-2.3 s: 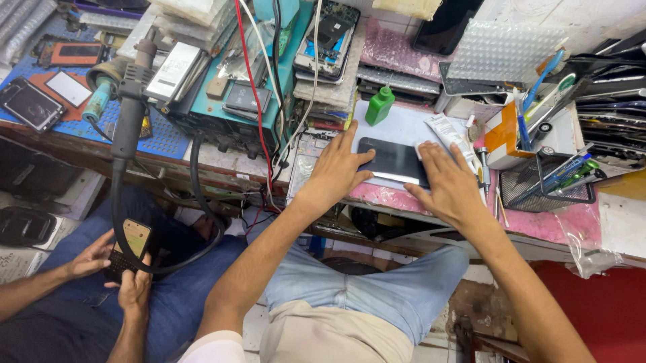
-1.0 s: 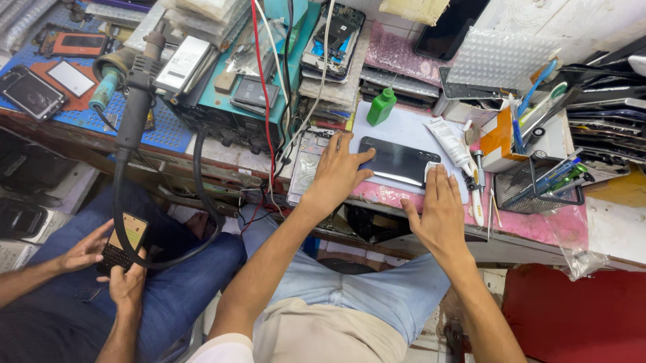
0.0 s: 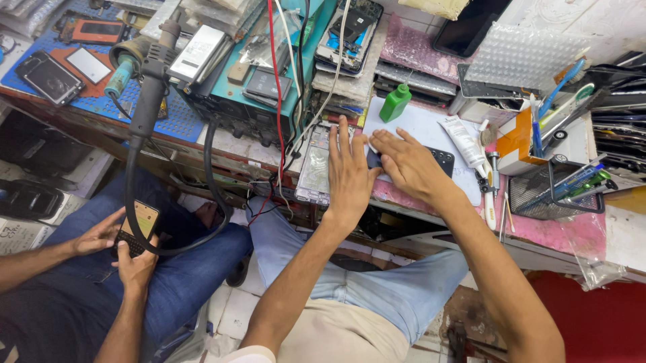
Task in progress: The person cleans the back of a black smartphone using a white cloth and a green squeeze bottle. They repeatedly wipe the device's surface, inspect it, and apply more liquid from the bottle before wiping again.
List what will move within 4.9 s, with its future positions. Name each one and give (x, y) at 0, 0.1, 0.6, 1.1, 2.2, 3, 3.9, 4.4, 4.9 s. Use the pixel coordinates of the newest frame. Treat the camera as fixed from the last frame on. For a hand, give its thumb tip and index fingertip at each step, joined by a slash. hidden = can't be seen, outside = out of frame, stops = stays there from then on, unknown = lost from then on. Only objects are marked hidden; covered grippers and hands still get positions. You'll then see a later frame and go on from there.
small white cloth: (372, 144) (375, 141) (370, 153) hidden (393, 143) (382, 140) (382, 144) (392, 151) (397, 147)
left hand: (381, 169)/(363, 133) (379, 172)/(360, 121) (374, 174)/(360, 117) (378, 171)/(360, 119) (381, 173)/(355, 117) (378, 171)/(355, 117) (369, 179)/(370, 118) (379, 179)/(391, 124) (381, 180)/(393, 124)
right hand: (385, 160)/(372, 140) (383, 162)/(373, 140) (380, 173)/(366, 154) (381, 170)/(364, 155) (394, 170)/(397, 143) (386, 164)/(383, 137) (381, 175)/(380, 148) (389, 180)/(390, 154) (387, 176)/(396, 148)

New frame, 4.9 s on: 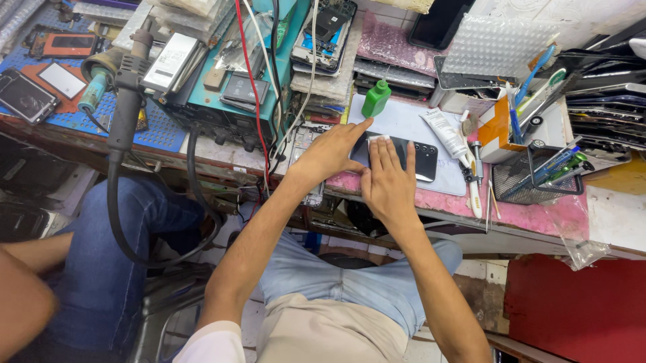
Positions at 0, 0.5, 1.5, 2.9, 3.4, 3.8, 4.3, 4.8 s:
small white cloth: (376, 140) (377, 133) hidden (429, 148) (430, 153) (426, 148) (423, 169) (426, 140)
right hand: (369, 170)/(376, 141) (369, 161)/(377, 134) (372, 152)/(381, 128) (418, 173)/(432, 147) (417, 176)/(429, 149) (413, 174)/(428, 145) (401, 202)/(419, 171) (399, 170)/(421, 142)

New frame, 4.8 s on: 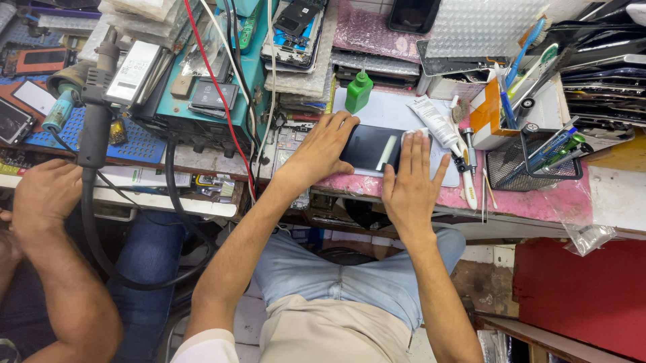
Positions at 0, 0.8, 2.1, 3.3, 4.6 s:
small white cloth: (415, 133) (410, 154) (420, 164) (358, 128) (406, 208)
left hand: (349, 174)/(357, 121) (348, 174)/(351, 124) (349, 174)/(353, 125) (344, 162)/(350, 99) (359, 176)/(361, 127)
right hand: (389, 167)/(410, 135) (386, 180)/(406, 154) (388, 188)/(421, 164) (340, 158)/(357, 129) (415, 212)/(420, 199)

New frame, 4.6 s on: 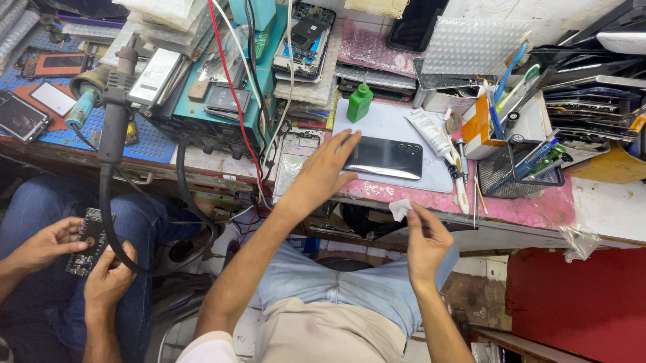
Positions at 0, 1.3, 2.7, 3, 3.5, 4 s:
small white cloth: (400, 209) (400, 242) (394, 250) (393, 249) (394, 246) (403, 246)
green squeeze bottle: (359, 104) (359, 104) (356, 233) (356, 230) (352, 227) (358, 241)
left hand: (356, 178)/(358, 131) (367, 255)/(372, 230) (350, 245)/(369, 225) (352, 239)/(370, 220) (351, 238)/(367, 218) (350, 247)/(365, 227)
right hand: (408, 212)/(412, 200) (404, 245)/(402, 235) (400, 251)/(400, 243) (399, 249)/(399, 241) (398, 249)/(400, 241) (407, 249)/(407, 241)

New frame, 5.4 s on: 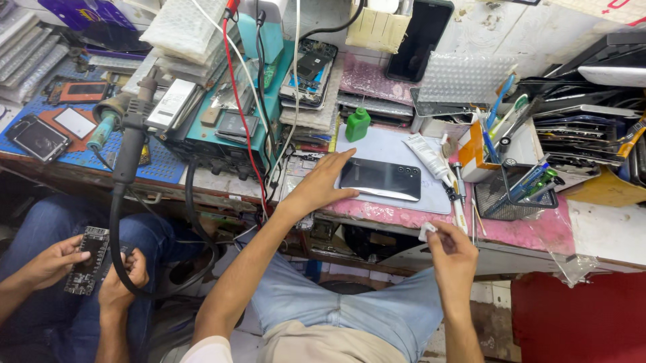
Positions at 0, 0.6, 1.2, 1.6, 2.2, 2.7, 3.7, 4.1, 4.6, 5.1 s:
small white cloth: (427, 231) (417, 179) (414, 179) (410, 186) (404, 189) (402, 190) (392, 170) (402, 169) (371, 177) (380, 162)
left hand: (357, 196)/(354, 146) (356, 196)/(352, 149) (357, 197)/(351, 151) (355, 197)/(349, 151) (345, 201)/(350, 149) stops
right hand: (430, 233)/(433, 222) (418, 189)/(418, 180) (415, 186)/(416, 183) (412, 195)/(412, 190) (405, 197)/(404, 189) (402, 199)/(401, 191) (391, 174)/(391, 174) (403, 171)/(404, 170) (380, 181)/(378, 176) (383, 173)/(381, 170)

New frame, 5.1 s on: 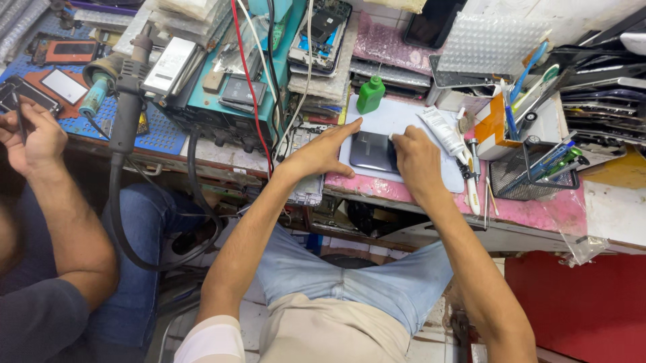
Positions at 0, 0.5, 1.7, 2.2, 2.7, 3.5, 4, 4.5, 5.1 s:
small white cloth: (392, 136) (381, 161) (414, 139) (401, 145) (398, 138) (343, 155) hidden hidden (429, 149)
left hand: (351, 177)/(360, 118) (350, 178)/(359, 118) (353, 179)/(359, 119) (351, 177)/(358, 117) (347, 178)/(352, 119) (346, 174)/(345, 104) stops
right hand: (395, 148)/(392, 145) (389, 168)/(385, 159) (417, 143)/(415, 139) (403, 153)/(399, 145) (397, 149)/(396, 144) (347, 165)/(342, 157) (365, 132)/(366, 134) (424, 142)/(425, 144) (433, 154)/(435, 152)

